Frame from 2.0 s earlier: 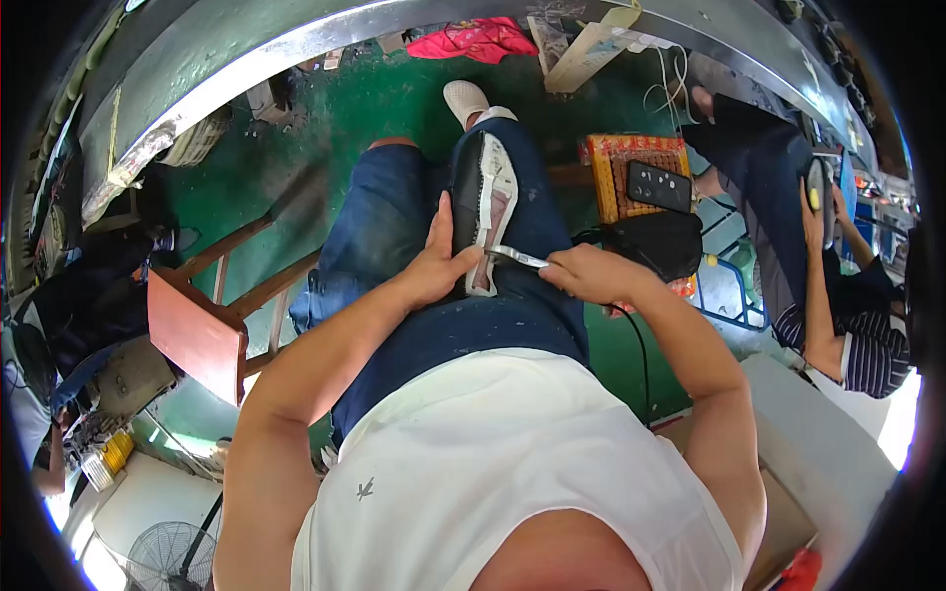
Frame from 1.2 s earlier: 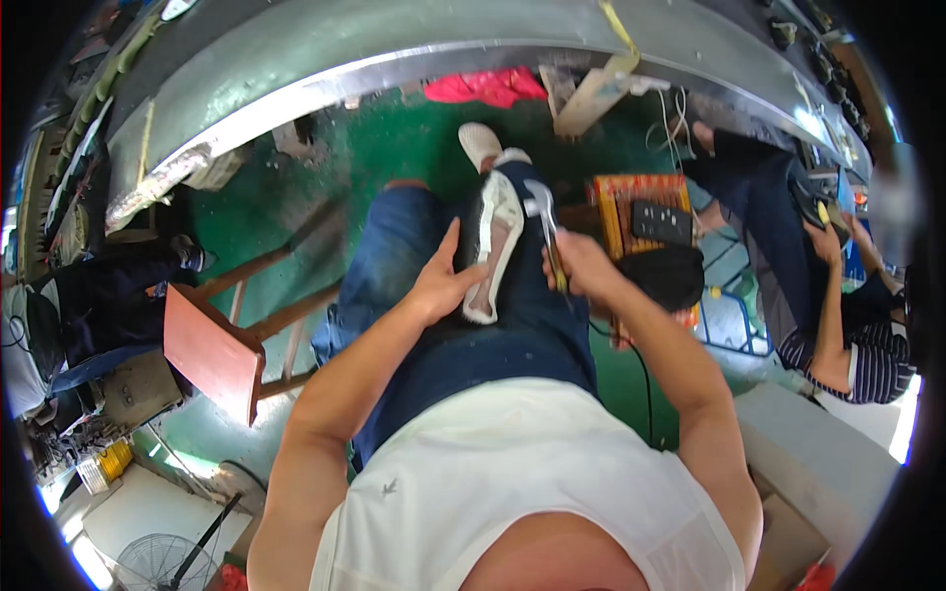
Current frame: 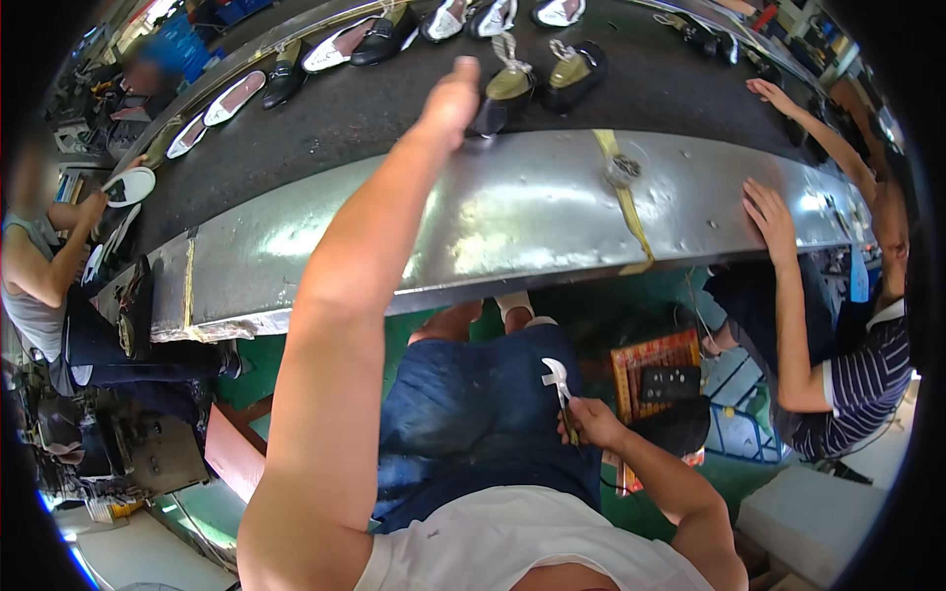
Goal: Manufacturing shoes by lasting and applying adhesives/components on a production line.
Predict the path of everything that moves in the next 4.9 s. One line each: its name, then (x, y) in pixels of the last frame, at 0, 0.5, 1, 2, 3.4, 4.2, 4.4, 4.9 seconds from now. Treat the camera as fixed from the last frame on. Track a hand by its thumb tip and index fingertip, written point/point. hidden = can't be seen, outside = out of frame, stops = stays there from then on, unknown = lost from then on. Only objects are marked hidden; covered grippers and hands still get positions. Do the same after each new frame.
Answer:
metal lasting pliers: (563, 396) (568, 353) hidden hidden (549, 407) (500, 435) (504, 433) (526, 489)
black loafer on a last: (282, 77) (282, 77) (295, 67) (296, 57) (356, 385) (465, 484) (468, 490) (469, 498)
black loafer on a last: (337, 44) (337, 44) (337, 44) (349, 44) (237, 244) stops
left hand: (467, 58)/(470, 76) (467, 53)/(458, 53) (276, 103)/(272, 80) (343, 61)/(311, 72) (350, 383)/(304, 313) (420, 410)/(403, 386) (452, 457)/(476, 440) (464, 441)/(499, 450)
right hand: (572, 398)/(559, 419) (574, 344)/(564, 371) (557, 352)/(555, 366) (555, 355)/(549, 372) (543, 436)/(548, 431) (469, 496)/(494, 433) (471, 498)/(499, 431) (489, 484)/(492, 473)

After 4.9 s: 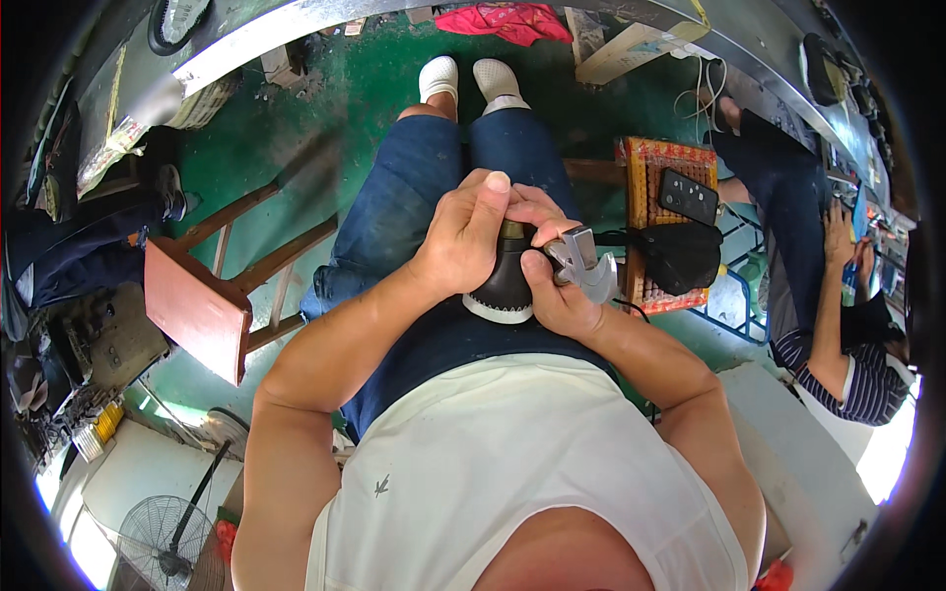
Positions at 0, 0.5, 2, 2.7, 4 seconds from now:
metal lasting pliers: (579, 263) (544, 206) (562, 239) (543, 247) (538, 221)
black loafer on a last: (503, 269) (506, 236) (515, 209) (517, 208) (501, 192)
left hand: (494, 176)/(532, 208) (509, 140)/(537, 194) (489, 259)/(485, 195) (496, 270)/(475, 194) (459, 200)/(460, 182)
right hand: (521, 256)/(530, 234) (516, 273)/(538, 208) (581, 285)/(576, 258) (601, 273)/(581, 227) (572, 260)/(562, 217)

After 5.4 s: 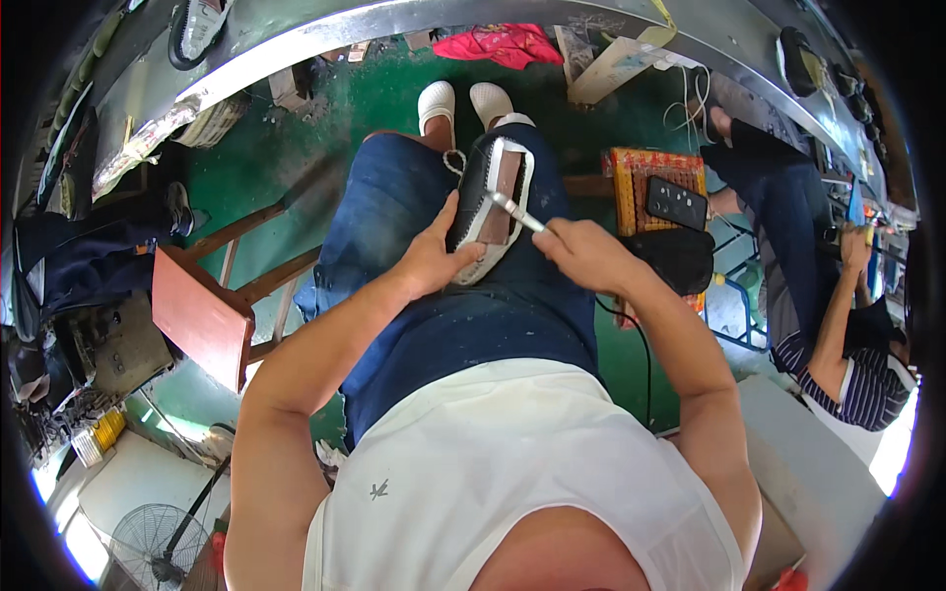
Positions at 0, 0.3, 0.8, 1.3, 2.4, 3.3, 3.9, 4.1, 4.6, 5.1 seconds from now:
metal lasting pliers: (522, 216) (534, 159) (556, 188) (551, 211) (513, 209) (511, 207) (543, 230) (544, 219) (547, 203) (538, 210)
black loafer on a last: (492, 207) (473, 203) (472, 184) (480, 215) (481, 211) (486, 213) (404, 36) outside outside outside
black loafer on a last: (198, 30) (198, 30) (198, 30) (198, 30) (198, 30) (198, 30) (198, 30) (198, 30) (213, 43) (239, 65)
left hand: (478, 250)/(450, 199) (452, 239)/(442, 179) (434, 238)/(430, 170) (486, 219)/(477, 187) (467, 201)/(447, 166) (482, 259)/(451, 200) (355, 69)/(357, 30) outside outside (205, 3)/(230, 5)
right hand: (537, 236)/(551, 244) (540, 197)/(544, 203) (555, 208)/(548, 218) (568, 254)/(567, 245) (516, 238)/(519, 246) (526, 240)/(543, 241) (552, 233)/(543, 251) (554, 224)/(546, 247) (559, 211)/(545, 234) (552, 219)/(540, 240)

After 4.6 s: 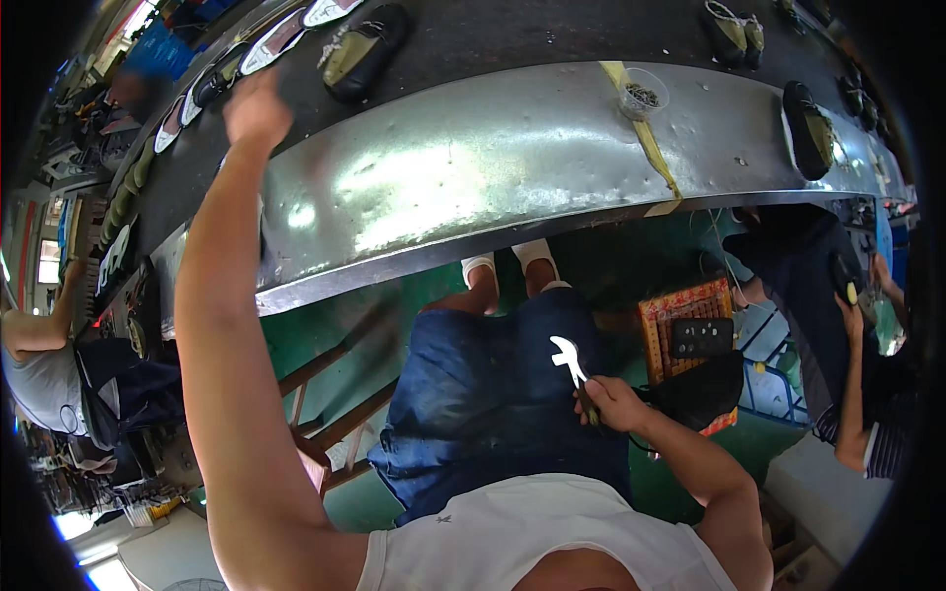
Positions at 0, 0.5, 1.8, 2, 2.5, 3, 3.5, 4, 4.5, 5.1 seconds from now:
metal lasting pliers: (575, 374) (568, 382) (538, 353) (548, 378) (545, 418) (533, 399) (548, 333) (567, 425) (541, 435) (534, 431)
black loafer on a last: (251, 264) (285, 304) (501, 392) (514, 412) (526, 441) (518, 415) (516, 372) (538, 385) (534, 391) (532, 384)
left hand: (271, 107)/(268, 85) (227, 259)/(252, 243) (488, 387)/(472, 342) (512, 448)/(479, 406) (523, 475)/(500, 437) (519, 461)/(494, 405) (514, 418)/(490, 364) (526, 437)/(514, 389) (529, 451)/(513, 393) (482, 396)/(506, 385)
right hand: (585, 383)/(576, 400) (580, 390)/(573, 404) (530, 386)/(527, 365) (536, 422)/(532, 393) (536, 449)/(528, 425) (527, 463)/(531, 404) (531, 406)/(546, 350) (593, 447)/(581, 420) (568, 453)/(563, 441) (559, 453)/(561, 439)

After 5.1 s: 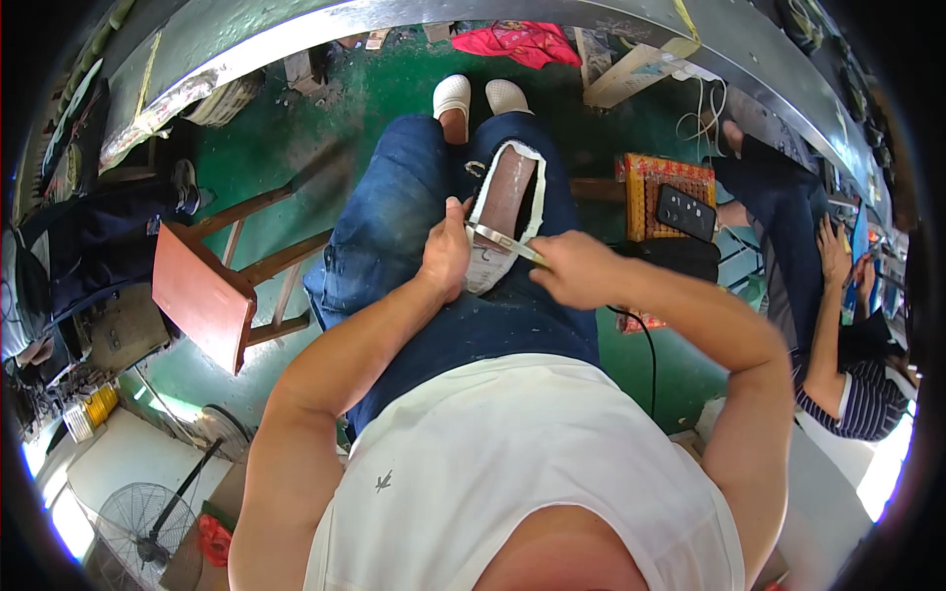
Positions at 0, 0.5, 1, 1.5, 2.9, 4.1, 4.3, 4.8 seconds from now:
metal lasting pliers: (510, 244) (537, 215) (540, 183) (536, 212) (547, 225) (585, 223) (544, 170) (567, 226)
left hand: (454, 197)/(479, 201) (485, 212)/(488, 184) (499, 238)/(513, 195) (491, 269)/(473, 202) (498, 203)/(483, 218) (519, 183)/(498, 176) (526, 185)/(501, 179) (519, 187)/(492, 181)
right hand: (537, 275)/(540, 263) (557, 247)/(564, 230) (551, 206)/(564, 213) (552, 239)/(558, 249) (558, 263)/(546, 262) (585, 244)/(578, 256) (561, 194)/(565, 214) (582, 260)/(585, 252)

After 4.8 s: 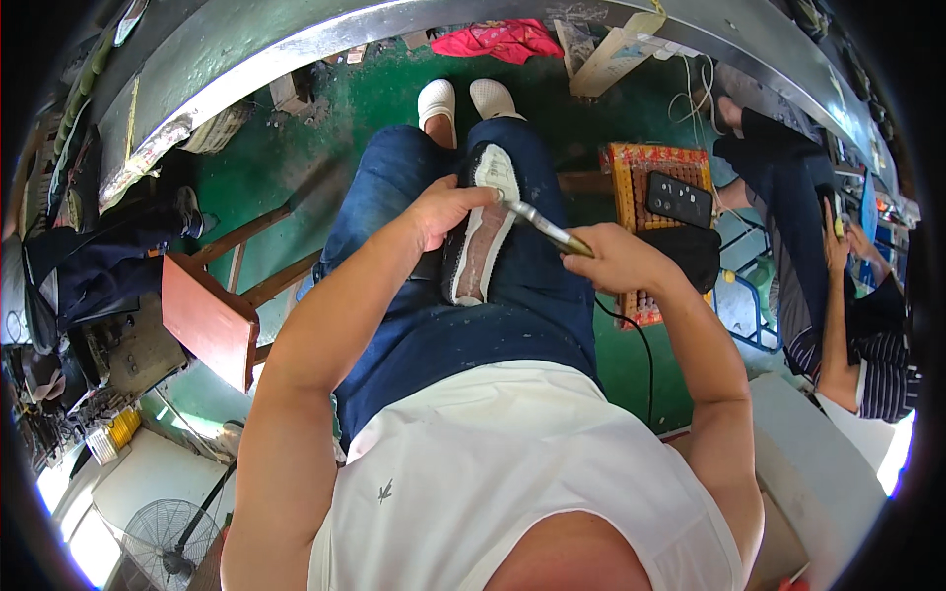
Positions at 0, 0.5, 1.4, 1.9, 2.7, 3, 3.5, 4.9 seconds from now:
metal lasting pliers: (547, 228) (534, 258) (524, 229) (518, 164) (547, 215) (550, 209) (569, 213) hidden
black loafer on a last: (479, 225) (493, 221) (491, 218) (493, 225) (410, 19) outside hidden outside
left hand: (494, 191)/(472, 187) (500, 217)/(481, 189) (484, 256)/(443, 196) (490, 280)/(450, 196) (364, 6)/outside outside outside (379, 4)/outside
right hand: (564, 261)/(568, 252) (552, 277)/(568, 271) (543, 265)/(559, 274) (529, 197)/(539, 216) (553, 213)/(544, 238) (558, 209)/(549, 234) (576, 215)/(561, 237) outside

